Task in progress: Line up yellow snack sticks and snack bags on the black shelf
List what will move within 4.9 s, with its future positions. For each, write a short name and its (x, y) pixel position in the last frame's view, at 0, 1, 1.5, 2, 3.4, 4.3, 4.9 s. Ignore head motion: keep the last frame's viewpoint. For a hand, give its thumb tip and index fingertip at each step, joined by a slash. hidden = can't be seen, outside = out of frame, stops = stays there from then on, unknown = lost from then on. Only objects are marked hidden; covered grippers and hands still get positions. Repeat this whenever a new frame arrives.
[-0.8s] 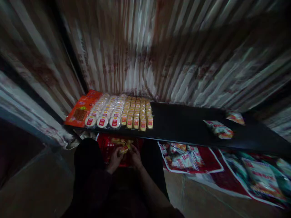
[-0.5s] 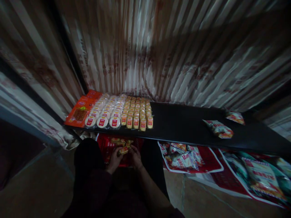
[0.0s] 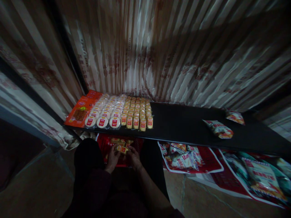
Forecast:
yellow snack stick with red label: (122, 149) (121, 150) (121, 150) (122, 150) (125, 148) (128, 148) (136, 143)
left hand: (121, 152)/(118, 145) (121, 150)/(118, 148) (121, 150)/(119, 148) (120, 150)/(119, 148) (122, 150)/(122, 147) (124, 149)/(125, 146) (132, 147)/(133, 142)
right hand: (127, 151)/(128, 147) (123, 153)/(126, 152) (123, 153)/(126, 152) (123, 153)/(127, 151) (127, 153)/(128, 150) (130, 151)/(130, 149) (138, 148)/(138, 145)

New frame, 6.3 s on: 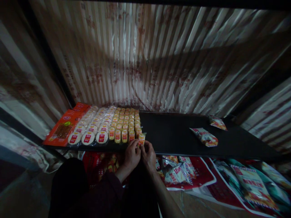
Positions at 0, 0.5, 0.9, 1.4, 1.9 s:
right hand: (142, 145)/(143, 142) (141, 142)/(142, 140) (141, 141)/(141, 140) (143, 136)/(142, 133) (143, 134)/(144, 132)

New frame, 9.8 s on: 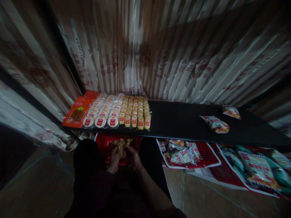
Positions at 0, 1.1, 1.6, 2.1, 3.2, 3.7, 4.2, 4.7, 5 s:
yellow snack stick with red label: (121, 149) (121, 150) (121, 149) (122, 150) (125, 148) (129, 144) (132, 140) (136, 137) (143, 136)
right hand: (128, 148)/(126, 146) (127, 148)/(126, 146) (128, 147)/(125, 146) (128, 147)/(126, 145) (131, 148)/(127, 145) (134, 147)/(131, 143) (134, 145)/(132, 140) (137, 143)/(136, 136) (144, 140)/(143, 135)

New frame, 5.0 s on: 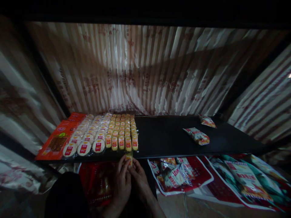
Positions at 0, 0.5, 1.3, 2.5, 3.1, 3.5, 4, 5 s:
yellow snack stick with red label: (129, 160) (135, 157) (138, 149) (136, 145) stops
left hand: (125, 170)/(130, 159) (132, 169)/(137, 156) (134, 162)/(138, 150) (132, 163)/(136, 150) (132, 160)/(137, 149) (132, 159)/(136, 148) (131, 157)/(136, 147) (134, 151)/(136, 143)
right hand: (130, 166)/(129, 159) (137, 162)/(136, 155) (138, 154)/(138, 148) (138, 148)/(138, 144) stops

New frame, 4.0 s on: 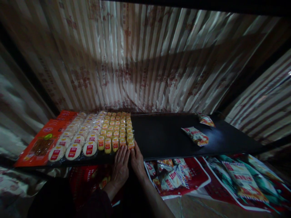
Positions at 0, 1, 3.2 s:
yellow snack stick with red label: (130, 144) (132, 145) (140, 126)
left hand: (125, 160)/(130, 150) (128, 154)/(131, 145) (145, 134)/(147, 129)

